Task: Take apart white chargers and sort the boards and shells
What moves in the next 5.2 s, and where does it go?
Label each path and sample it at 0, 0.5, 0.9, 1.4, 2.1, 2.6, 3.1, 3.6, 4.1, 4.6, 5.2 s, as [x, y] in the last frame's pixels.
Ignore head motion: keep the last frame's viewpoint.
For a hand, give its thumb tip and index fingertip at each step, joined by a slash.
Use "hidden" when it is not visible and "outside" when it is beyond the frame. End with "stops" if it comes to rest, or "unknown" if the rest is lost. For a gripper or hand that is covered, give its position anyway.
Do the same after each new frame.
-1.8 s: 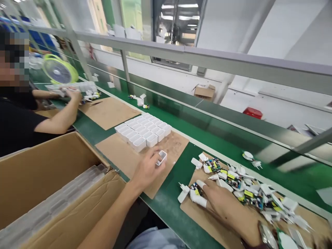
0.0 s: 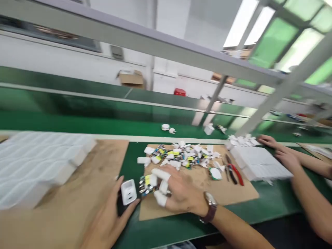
white charger shell: [129, 192] [136, 199] [138, 200] [137, 201] [138, 200] [138, 201] [136, 201] [135, 194] [140, 195] [138, 201] [135, 206]
circuit board with white plug cap: [148, 183] [133, 196] [134, 196] [135, 196] [134, 196] [134, 196] [134, 194] [132, 194] [130, 196] [125, 197] [126, 197]
left hand: [130, 200]/[121, 180] [123, 209]/[124, 187] [124, 210]/[125, 187] [125, 209]/[127, 187] [126, 209]/[128, 188] [128, 208]/[129, 187] [127, 206]/[128, 187] [126, 204]/[124, 183] [118, 207]/[102, 183] [129, 216]/[101, 188] [121, 208]/[102, 189]
right hand: [157, 194]/[150, 176] [151, 202]/[138, 186] [152, 204]/[138, 187] [152, 204]/[139, 186] [155, 204]/[138, 186] [154, 202]/[138, 185] [152, 203]/[136, 186] [136, 208]/[131, 189] [136, 207]/[121, 206] [138, 203]/[121, 204] [138, 202]/[125, 196]

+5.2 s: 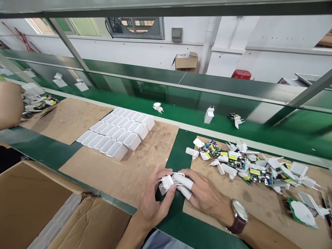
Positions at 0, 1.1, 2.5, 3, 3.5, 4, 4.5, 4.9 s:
white charger shell: [177, 180] [184, 168] hidden [145, 101] stops
white charger shell: hidden hidden hidden hidden [143, 146] [127, 145] [173, 180] [174, 182]
circuit board with white plug cap: [236, 118] [236, 118] [236, 118] [283, 96] [253, 197] [209, 236] [203, 202] [197, 184]
left hand: [171, 186]/[160, 164] [193, 191]/[180, 165] unknown
right hand: [185, 188]/[175, 177] [190, 178]/[178, 177] [178, 172]/[173, 164] [177, 170]/[172, 160] [203, 160]/[186, 156] [202, 196]/[187, 177] [214, 210]/[207, 186] [212, 195]/[200, 176]

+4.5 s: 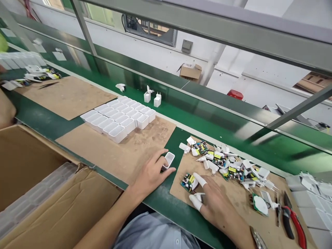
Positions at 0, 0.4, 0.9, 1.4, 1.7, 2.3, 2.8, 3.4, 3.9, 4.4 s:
circuit board with white plug cap: [189, 183] [185, 165] [171, 160] [168, 158] [169, 159] [170, 155] [171, 156] hidden hidden hidden
left hand: [171, 167]/[167, 166] [169, 171]/[172, 154] [165, 170]/[171, 154] [166, 171]/[172, 156] [166, 171]/[171, 156] [167, 169]/[171, 155] [166, 169]/[170, 155] [161, 165]/[160, 145] [164, 169]/[152, 143] [162, 164]/[156, 143]
right hand: [196, 194]/[193, 174] [196, 178]/[190, 161] [187, 173]/[180, 153] [188, 169]/[177, 147] [188, 173]/[176, 150] [189, 168]/[175, 147] [188, 169]/[173, 151] [176, 168]/[168, 158] stops

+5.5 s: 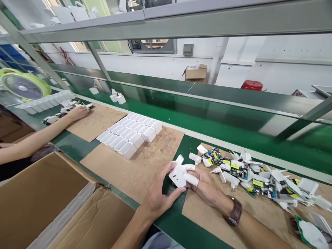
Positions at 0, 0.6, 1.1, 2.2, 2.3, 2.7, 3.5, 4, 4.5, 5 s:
white charger shell: [178, 176] [180, 176] [167, 169] [177, 115] stops
white charger shell: hidden hidden hidden hidden hidden [124, 151] [170, 169] [178, 175] [174, 177] [180, 185]
circuit board with white plug cap: hidden hidden hidden hidden hidden hidden [202, 181] [201, 190] [196, 181] [192, 169]
left hand: [181, 189]/[170, 165] [181, 189]/[170, 165] [176, 176]/[172, 164] [181, 124]/[173, 113] [152, 124]/[143, 115] [126, 152]/[123, 151] [173, 172]/[170, 177] [181, 186]/[181, 180] [176, 186]/[174, 164] [185, 201]/[183, 174]
right hand: [184, 175]/[178, 169] [182, 182]/[177, 174] [187, 171]/[179, 171] [177, 171]/[175, 171] [177, 177]/[174, 176] [190, 172]/[184, 163] [209, 180]/[190, 172] [206, 202]/[210, 199] [206, 191]/[193, 170] [201, 178]/[197, 156]

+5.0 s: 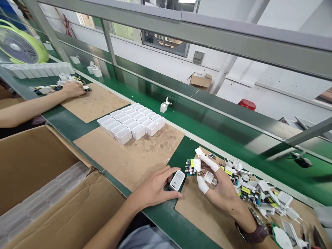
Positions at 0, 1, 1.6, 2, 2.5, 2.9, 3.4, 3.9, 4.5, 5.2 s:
white charger shell: [177, 181] [171, 176] [171, 175] [172, 175] [180, 175] [180, 174] [177, 173] [179, 173] [177, 168] [180, 173]
circuit board with white plug cap: [193, 167] [180, 175] [180, 174] [180, 173] [181, 174] [179, 173] [177, 172] [177, 172] [176, 167] [179, 172]
left hand: [181, 196]/[181, 171] [173, 181]/[176, 164] [176, 180]/[177, 164] [177, 181]/[177, 164] [176, 184]/[181, 167] [172, 177]/[170, 153] [175, 182]/[165, 152] [172, 175]/[171, 154] [176, 172]/[174, 150] [173, 174]/[172, 154]
right hand: [200, 177]/[200, 156] [191, 187]/[187, 171] [192, 187]/[188, 169] [192, 187]/[189, 169] [196, 182]/[188, 168] [183, 184]/[175, 172] [183, 183]/[175, 174] [181, 182]/[177, 174] [180, 177]/[178, 175] [182, 182]/[179, 171]

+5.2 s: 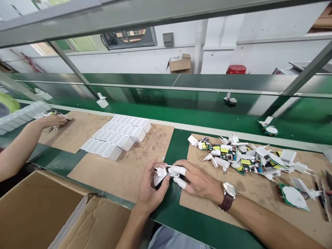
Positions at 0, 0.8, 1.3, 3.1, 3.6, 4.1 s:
white charger shell: [172, 172] [173, 179] [172, 172] [188, 98] stops
circuit board with white plug cap: [230, 101] [230, 101] [230, 101] [230, 101] [211, 83] [225, 83]
left hand: [166, 175]/[157, 158] [184, 179]/[176, 161] [174, 173]/[170, 159] [211, 109]/[209, 106] [204, 96]/[196, 94] [197, 89]/[191, 91]
right hand: [177, 180]/[171, 171] [181, 168]/[178, 169] [182, 165]/[177, 163] unknown

